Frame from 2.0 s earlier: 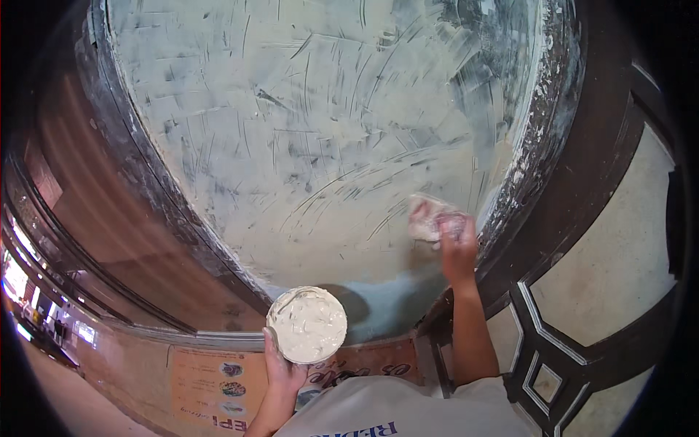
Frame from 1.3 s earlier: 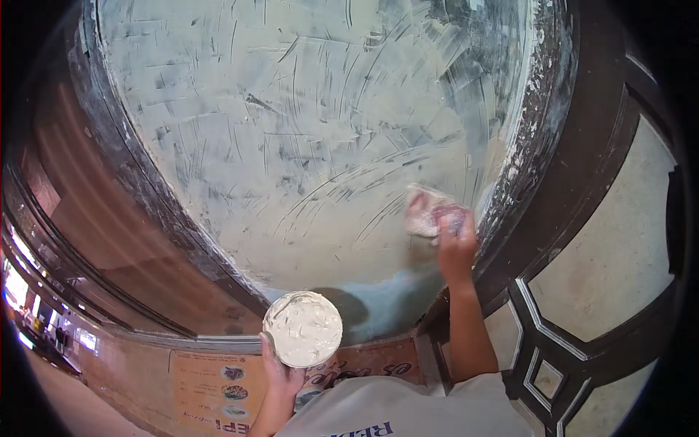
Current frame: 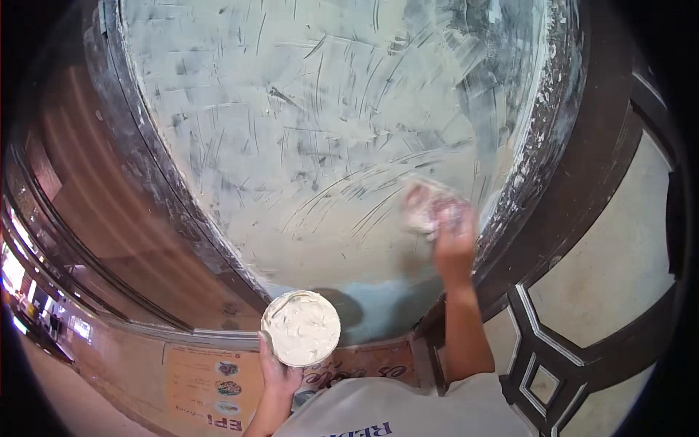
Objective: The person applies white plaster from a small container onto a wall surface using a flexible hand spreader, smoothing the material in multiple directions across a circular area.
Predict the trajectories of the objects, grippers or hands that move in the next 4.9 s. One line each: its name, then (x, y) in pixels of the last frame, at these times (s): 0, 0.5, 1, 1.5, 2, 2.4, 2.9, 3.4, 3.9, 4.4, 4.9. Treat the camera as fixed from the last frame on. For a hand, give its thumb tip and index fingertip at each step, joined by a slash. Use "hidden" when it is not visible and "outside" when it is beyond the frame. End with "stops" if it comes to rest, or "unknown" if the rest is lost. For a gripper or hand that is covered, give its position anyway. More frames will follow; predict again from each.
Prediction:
round tub of white plaster: (300, 328) (301, 326) (306, 324) (303, 328) (293, 314) (288, 315) (295, 318) (291, 322) stops
plaster-covered red hand spreader: (434, 209) (384, 232) (356, 241) (416, 211) (337, 283) (336, 286) (348, 287) (355, 291) (334, 296) (325, 295) (329, 293)
left hand: (257, 331)/(282, 313) (257, 330)/(283, 312) (262, 327)/(288, 311) (257, 331)/(284, 312) (246, 321)/(274, 301) (241, 322)/(269, 301) (247, 322)/(273, 303) (244, 326)/(269, 307) stops
right hand: (444, 209)/(443, 205) (409, 225)/(412, 217) (380, 239)/(384, 232) (423, 216)/(426, 206) (358, 290)/(356, 279) (356, 295)/(349, 283) (357, 268)/(352, 256) (360, 274)/(352, 262) (339, 281)/(333, 264) (327, 279)/(324, 265) (330, 278)/(329, 264)

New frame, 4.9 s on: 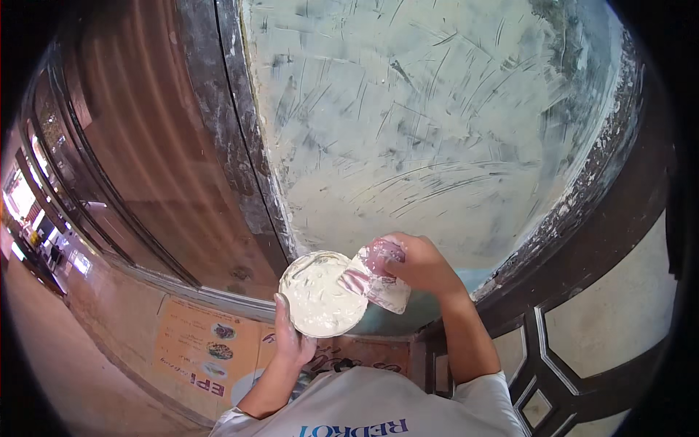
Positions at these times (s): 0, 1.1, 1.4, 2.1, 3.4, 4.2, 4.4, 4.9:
round tub of white plaster: (323, 294) (320, 297) (324, 301) (312, 305) hidden (311, 306) (311, 306) (318, 306)
plaster-covered red hand spreader: (377, 275) (407, 282) (423, 229) (475, 207) (505, 214) (485, 198) (417, 211) (487, 208)
left hand: (276, 293)/(305, 277) (276, 294)/(305, 279) (277, 299)/(305, 284) (266, 305)/(293, 288) unknown
right hand: (383, 261)/(382, 247) (411, 283)/(424, 272) (429, 231)/(443, 227) (470, 210)/(481, 207) (502, 214)/(511, 215) (481, 197)/(491, 196) (434, 211)/(449, 204) (482, 206)/(491, 205)

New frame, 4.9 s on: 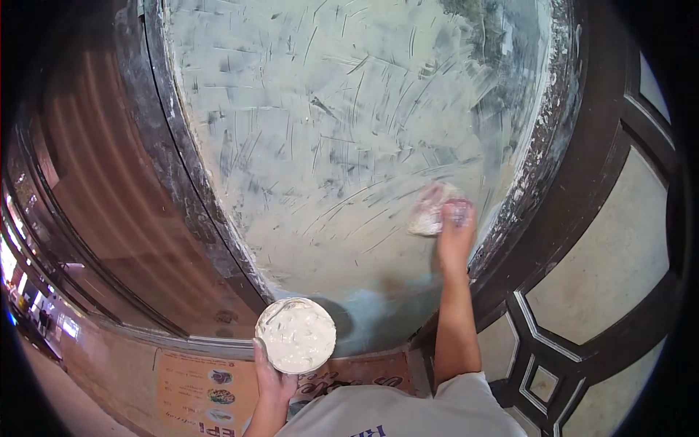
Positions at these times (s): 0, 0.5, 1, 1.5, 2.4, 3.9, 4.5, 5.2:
round tub of white plaster: (296, 335) (294, 336) (299, 330) (304, 324) (283, 328) (253, 319) (255, 317) (278, 316)
plaster-covered red hand spreader: (439, 211) (451, 213) (434, 223) (347, 297) (329, 295) (311, 327) (294, 290) (290, 315)
right hand: (433, 210)/(443, 207) (456, 210)/(462, 207) (450, 215)/(452, 207) (346, 285)/(345, 275) (348, 297)/(346, 282) (331, 336)/(312, 338) (308, 319)/(303, 316) (316, 306)/(304, 307)

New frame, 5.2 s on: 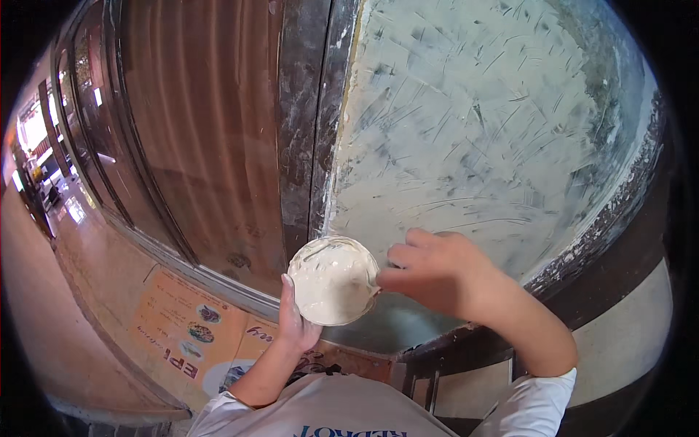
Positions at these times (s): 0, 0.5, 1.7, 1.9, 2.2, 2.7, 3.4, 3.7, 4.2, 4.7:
round tub of white plaster: (333, 281) (333, 283) (344, 290) (342, 290) (343, 293) (336, 287) (339, 292) (329, 293) (321, 277) (333, 289)
plaster-covered red hand spreader: (378, 284) (393, 250) (364, 298) (365, 273) (365, 274) (381, 275) (404, 281) (409, 293) (401, 294) (401, 272)
left hand: (283, 274)/(314, 260) (286, 283)/(315, 267) (300, 279)/(328, 271) (295, 281)/(324, 271) (299, 284)/(328, 275) (293, 279)/(323, 270) (293, 279)/(325, 272) (284, 280)/(315, 271) (275, 282)/(300, 264) (282, 292)/(306, 272)
right hand: (406, 284)/(397, 281) (388, 287)/(394, 286) (384, 301)/(376, 298) (387, 280)/(382, 277) (382, 281)/(385, 272) (393, 265)/(398, 256) (412, 261)/(407, 265) (420, 276)/(413, 273) (413, 295)/(417, 284) (420, 278)/(421, 263)

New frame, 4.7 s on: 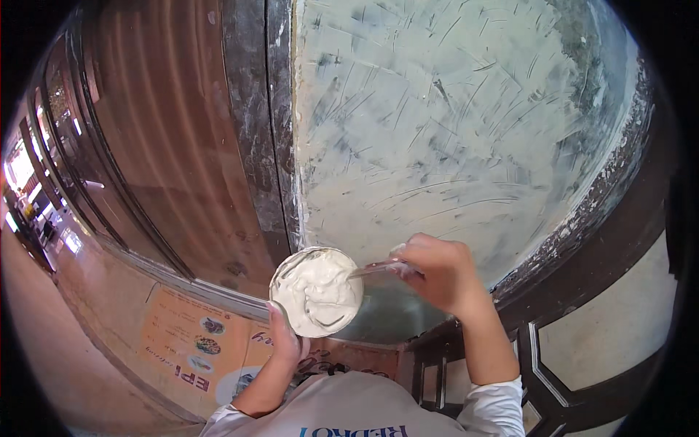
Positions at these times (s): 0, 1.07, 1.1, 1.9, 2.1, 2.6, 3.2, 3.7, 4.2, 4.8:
round tub of white plaster: (317, 292) (294, 299) (294, 298) (283, 303) (288, 303) (307, 302) (318, 302) (327, 304) (332, 304) (338, 303)
plaster-covered red hand spreader: (379, 270) (386, 293) (392, 290) (457, 207) (443, 220) (453, 219) (509, 226) (469, 238) (454, 251) (413, 251)
left hand: (265, 301)/(289, 278) (248, 299)/(274, 277) (248, 299)/(275, 277) (238, 304)/(264, 282) (242, 303)/(271, 282) (262, 299)/(290, 281) (274, 297)/(303, 280) (283, 300)/(310, 283) unknown
right hand: (401, 273)/(399, 259) (395, 300)/(402, 293) (400, 296)/(407, 289) (460, 220)/(464, 216) (461, 223)/(467, 214) (462, 230)/(465, 221) (505, 239)/(502, 234) (471, 250)/(474, 244) (469, 262)/(469, 260) (443, 260)/(445, 253)

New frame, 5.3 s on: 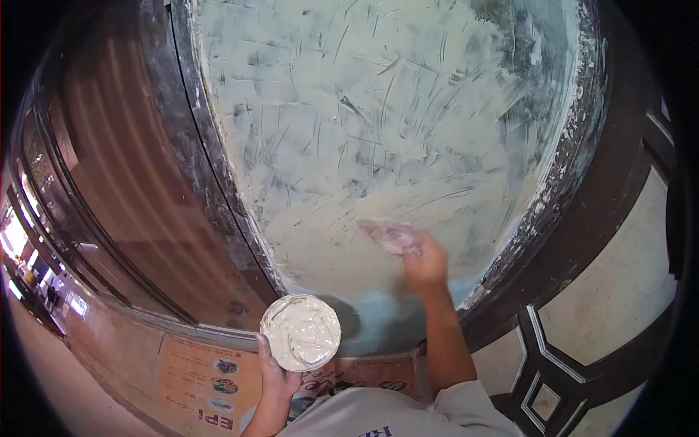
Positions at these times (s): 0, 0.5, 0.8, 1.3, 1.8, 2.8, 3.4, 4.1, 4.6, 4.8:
round tub of white plaster: (300, 332) (288, 334) (285, 326) (268, 320) (247, 323) (240, 319) (239, 319) (261, 321) (263, 326) (258, 328)
plaster-covered red hand spreader: (392, 236) (480, 206) (378, 267) (317, 292) (317, 289) (274, 310) (272, 300) (330, 304) (356, 225) (381, 215)
left hand: (256, 335)/(281, 316) (243, 337)/(269, 319) (242, 328)/(266, 310) (225, 323)/(252, 304) (207, 326)/(231, 308) (202, 321)/(226, 304) (200, 321)/(224, 303) (219, 326)/(243, 307) (221, 331)/(244, 311) (218, 334)/(240, 314)
right hand: (410, 244)/(414, 235) (476, 221)/(480, 213) (397, 269)/(396, 262) (343, 302)/(334, 292) (333, 297)/(324, 286) (284, 293)/(286, 288) (283, 291)/(283, 278) (337, 303)/(347, 292) (361, 236)/(374, 228) (392, 218)/(405, 215)

